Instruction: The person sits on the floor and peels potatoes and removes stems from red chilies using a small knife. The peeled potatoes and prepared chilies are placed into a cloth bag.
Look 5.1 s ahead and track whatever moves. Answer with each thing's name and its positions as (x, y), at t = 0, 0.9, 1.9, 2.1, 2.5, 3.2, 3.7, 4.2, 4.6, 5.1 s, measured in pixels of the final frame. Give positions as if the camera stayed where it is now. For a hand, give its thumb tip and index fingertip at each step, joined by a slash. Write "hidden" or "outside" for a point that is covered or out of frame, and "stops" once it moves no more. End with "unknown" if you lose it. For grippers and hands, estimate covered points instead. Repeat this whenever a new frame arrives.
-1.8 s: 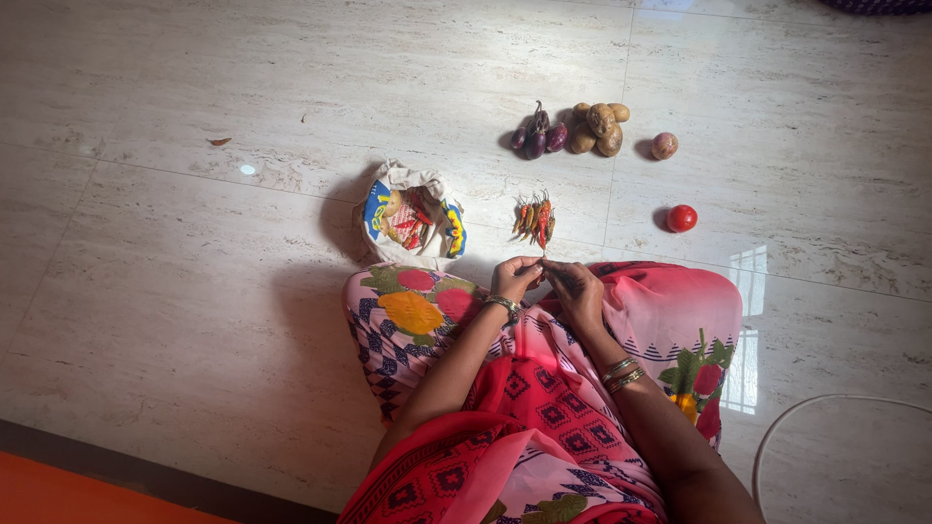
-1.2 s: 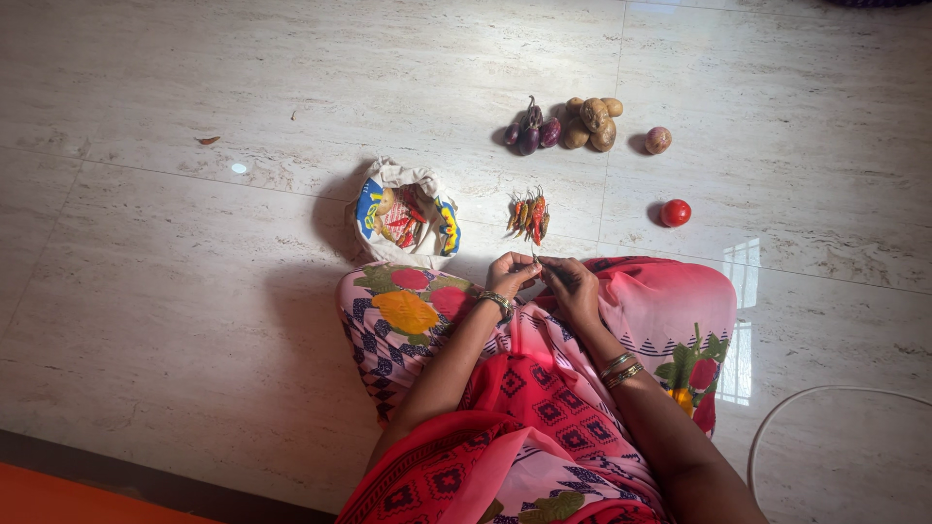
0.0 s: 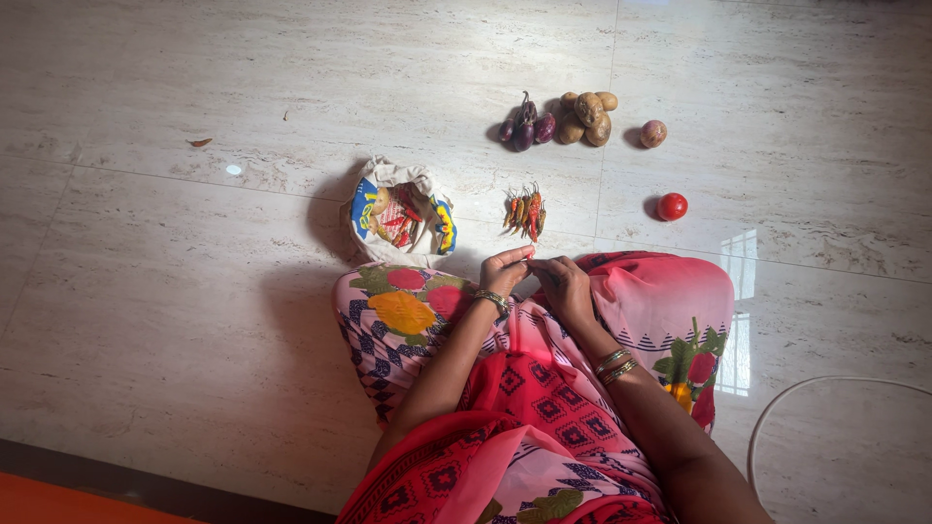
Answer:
red chili: (529, 258) (523, 255) (525, 241) (532, 220) (525, 208) hidden hidden hidden hidden hidden
red chili: hidden hidden hidden hidden hidden hidden hidden hidden (443, 210) (534, 254)
left hand: (527, 265)/(531, 249) (524, 256)/(520, 251) (529, 250)/(528, 238) (535, 237)/(530, 224) (522, 208)/(525, 198) (414, 224)/(409, 220) (417, 223)/(408, 215) (429, 220)/(420, 215) (446, 213)/(443, 202) (537, 265)/(539, 245)
right hand: (537, 270)/(534, 260) (538, 277)/(529, 266) (533, 282)/(528, 275) (532, 285)/(527, 278) (534, 291)/(528, 283) (532, 289)/(528, 282) (531, 291)/(527, 284) (531, 292)/(526, 285) (539, 273)/(536, 266) (550, 264)/(546, 250)

